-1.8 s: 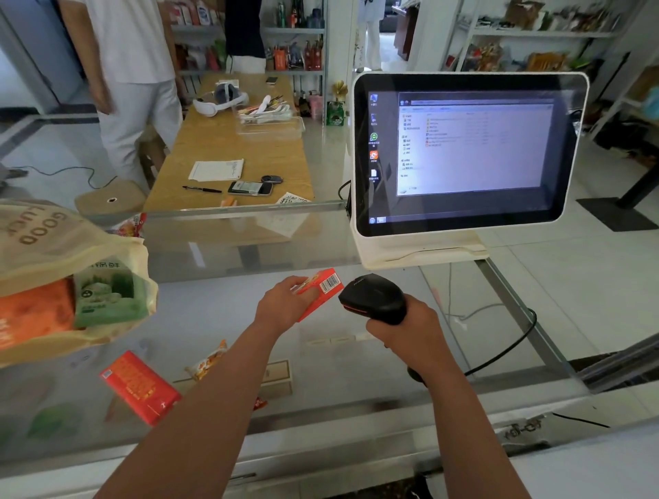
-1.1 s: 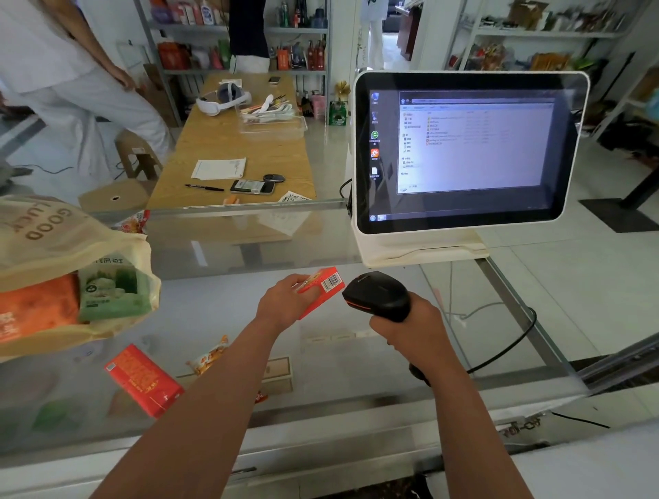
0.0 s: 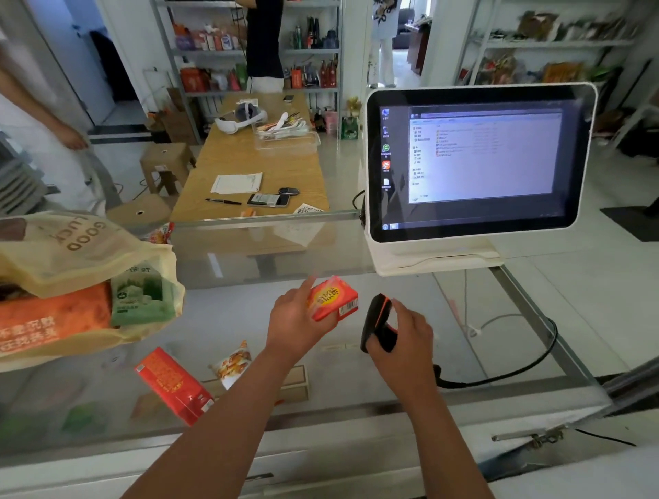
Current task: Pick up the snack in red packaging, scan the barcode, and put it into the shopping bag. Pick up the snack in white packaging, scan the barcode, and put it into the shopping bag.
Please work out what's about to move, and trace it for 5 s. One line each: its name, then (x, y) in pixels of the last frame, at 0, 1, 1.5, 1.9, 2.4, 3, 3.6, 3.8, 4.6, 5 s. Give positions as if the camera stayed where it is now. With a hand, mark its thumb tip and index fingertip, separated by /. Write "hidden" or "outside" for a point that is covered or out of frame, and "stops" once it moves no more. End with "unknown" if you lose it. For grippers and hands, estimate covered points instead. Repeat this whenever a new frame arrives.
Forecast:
red snack box: (334, 300) (145, 318) (107, 296) (47, 271) (66, 263) (62, 286) stops
white snack packet with red edges: (160, 235) (160, 235) (160, 235) (160, 235) (160, 235) (162, 235) (165, 236) (182, 220) (179, 266) (169, 294)
black handheld barcode scanner: (383, 331) (389, 344) stops
pale yellow plastic shopping bag: (84, 288) outside (8, 285) (33, 282) (49, 289) (66, 296) (64, 313) (66, 311) (84, 278) (84, 278)
left hand: (340, 311)/(314, 273) (27, 267)/(21, 286) outside outside outside (25, 171)/(45, 173) (101, 201)/(125, 221) (119, 210)/(142, 225) (155, 254)/(164, 242) (159, 281)/(165, 269)
right hand: (369, 336)/(392, 300) (149, 308)/(174, 306) (115, 276)/(132, 283) (56, 249)/(77, 254) (49, 270)/(80, 245) (150, 214)/(142, 218) (164, 252)/(161, 260) (180, 229)/(179, 234) (207, 290)/(194, 281) (129, 340)/(122, 353)

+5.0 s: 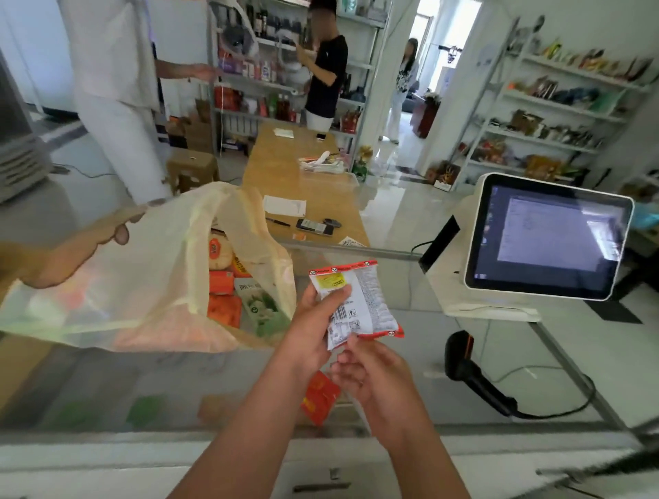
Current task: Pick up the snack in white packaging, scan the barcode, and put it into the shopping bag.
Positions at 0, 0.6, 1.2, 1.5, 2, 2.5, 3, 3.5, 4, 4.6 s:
white snack packet with red edges: (356, 303) (428, 314) (409, 327) (418, 337) (424, 335) (429, 336) (431, 335) (433, 335) (433, 338) (411, 335)
black handheld barcode scanner: (472, 374) (472, 374) (473, 359) (454, 369) (477, 354) (489, 355) (496, 355) (497, 355) (470, 364) (482, 373)
left hand: (351, 292)/(347, 282) (432, 300)/(429, 298) (412, 316)/(407, 312) (422, 325)/(418, 320) (429, 331)/(420, 319) (434, 331)/(424, 320) (433, 329)/(422, 317) (434, 330)/(426, 317) (432, 335)/(429, 323) (410, 317)/(406, 306)
right hand: (347, 336)/(338, 346) (430, 337)/(422, 351) (454, 354)/(462, 357) (455, 392)/(468, 363) (486, 365)/(499, 368) (499, 365)/(506, 366) (506, 369)/(514, 370) (502, 367)/(515, 368) (473, 381)/(478, 357) (397, 352)/(401, 322)

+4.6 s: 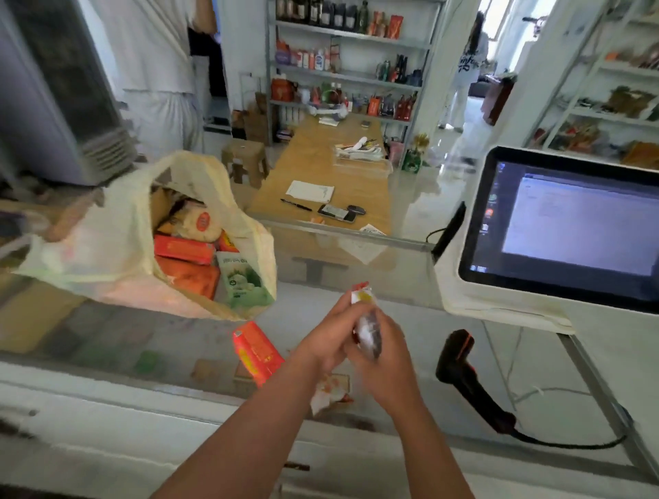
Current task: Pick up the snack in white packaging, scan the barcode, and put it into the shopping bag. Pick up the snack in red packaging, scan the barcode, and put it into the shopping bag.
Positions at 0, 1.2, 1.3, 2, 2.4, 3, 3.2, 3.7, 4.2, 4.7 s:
white snack packet with red edges: (366, 321) (188, 222) (175, 226) (187, 230) (194, 232) stops
red snack box: (257, 353) (257, 353) (257, 353) (257, 353) (262, 359) (308, 340) (323, 331) (381, 319) (408, 337) (409, 332)
black handheld barcode scanner: (466, 382) (466, 382) (466, 382) (466, 382) (466, 382) (466, 382) (466, 382) (466, 382) (460, 368) (467, 362)
pale yellow plastic shopping bag: (160, 242) (194, 270) (193, 268) (180, 253) stops
left hand: (371, 303)/(375, 292) (115, 182)/(112, 163) (116, 181)/(120, 174) (206, 185)/(209, 178) (260, 294)/(272, 291) (283, 315)/(294, 317) (313, 327)/(324, 317) (390, 299)/(391, 284) (424, 320)/(414, 302) (427, 321)/(414, 300)
right hand: (342, 336)/(359, 306) (195, 212)/(196, 214) (186, 216)/(183, 225) (213, 227)/(214, 237) (238, 359)/(263, 331) (306, 330)/(294, 320) (326, 329)/(306, 319) (418, 335)/(414, 330) (450, 377)/(479, 357) (466, 378)/(474, 369)

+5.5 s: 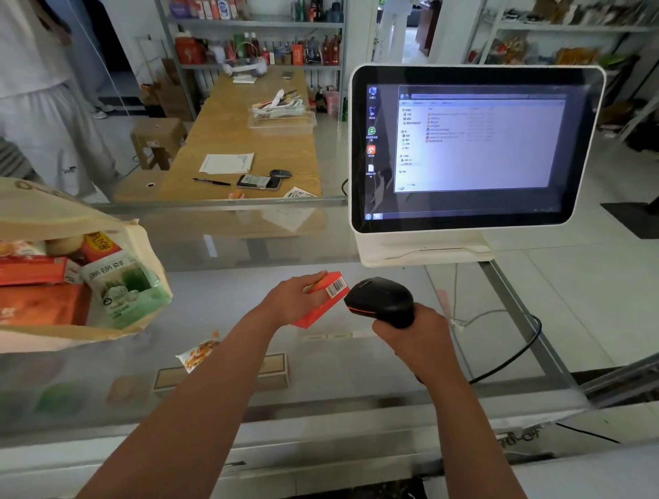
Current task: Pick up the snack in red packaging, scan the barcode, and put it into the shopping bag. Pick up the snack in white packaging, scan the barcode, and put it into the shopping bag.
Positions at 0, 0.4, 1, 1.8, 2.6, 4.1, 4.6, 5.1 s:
red snack box: (322, 298) (323, 299) (321, 300) (327, 313) (117, 293) hidden hidden outside
black handheld barcode scanner: (385, 308) (387, 309) (388, 309) (374, 326) hidden hidden hidden hidden
pale yellow plastic shopping bag: (74, 268) (74, 268) (74, 268) (74, 268) (74, 268) (76, 266) (67, 268) (60, 265)
left hand: (332, 288)/(321, 267) (329, 290)/(321, 267) (333, 289)/(322, 269) (335, 301)/(326, 274) (96, 284)/(52, 242) outside outside outside
right hand: (377, 322)/(386, 325) (379, 322)/(390, 324) (381, 323)/(389, 324) (365, 343)/(386, 304) (133, 288)/(164, 280) unknown

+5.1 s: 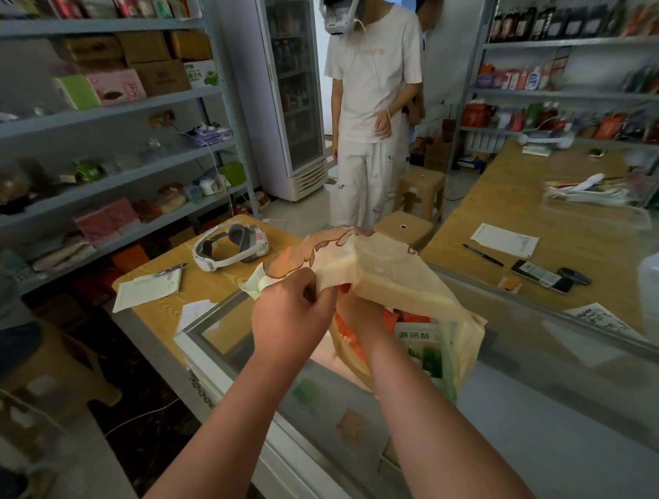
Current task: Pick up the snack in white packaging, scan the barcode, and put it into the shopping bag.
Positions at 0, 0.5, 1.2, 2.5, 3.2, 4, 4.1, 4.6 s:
red snack box: (345, 327) (349, 297) (349, 297) (349, 297) (349, 297) hidden hidden hidden
white and orange snack packet: outside outside outside (583, 493) outside outside outside outside
left hand: (328, 290)/(313, 307) (491, 373)/(468, 373) outside/(525, 485) outside/(589, 481) outside outside outside outside
right hand: (365, 278)/(330, 287) (453, 370)/(452, 383) outside/(542, 489) outside outside outside outside outside

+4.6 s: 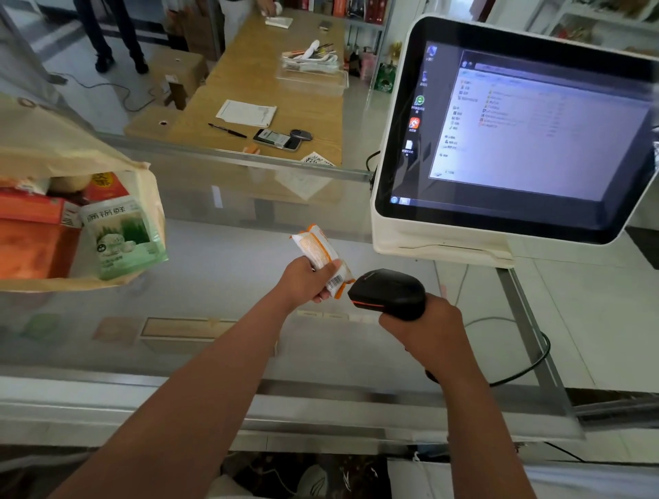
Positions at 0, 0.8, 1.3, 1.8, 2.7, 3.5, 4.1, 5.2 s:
white and orange snack packet: (322, 260) (323, 260) (323, 260) (324, 259) (324, 259) (324, 259) (324, 265) (132, 203)
black handheld barcode scanner: (392, 299) (392, 299) (388, 299) (387, 300) (390, 300) (394, 299) (375, 303) (293, 326)
left hand: (335, 259)/(327, 268) (337, 258)/(325, 261) (336, 257)/(325, 265) (336, 258)/(325, 262) (336, 258)/(324, 263) (336, 257)/(323, 259) (338, 265)/(330, 281) (132, 237)/(121, 217)
right hand: (383, 314)/(393, 315) (384, 312)/(394, 314) (381, 313)/(391, 312) (381, 313)/(391, 310) (384, 313)/(394, 313) (386, 311)/(395, 305) (359, 314)/(371, 301) (107, 223)/(130, 200)

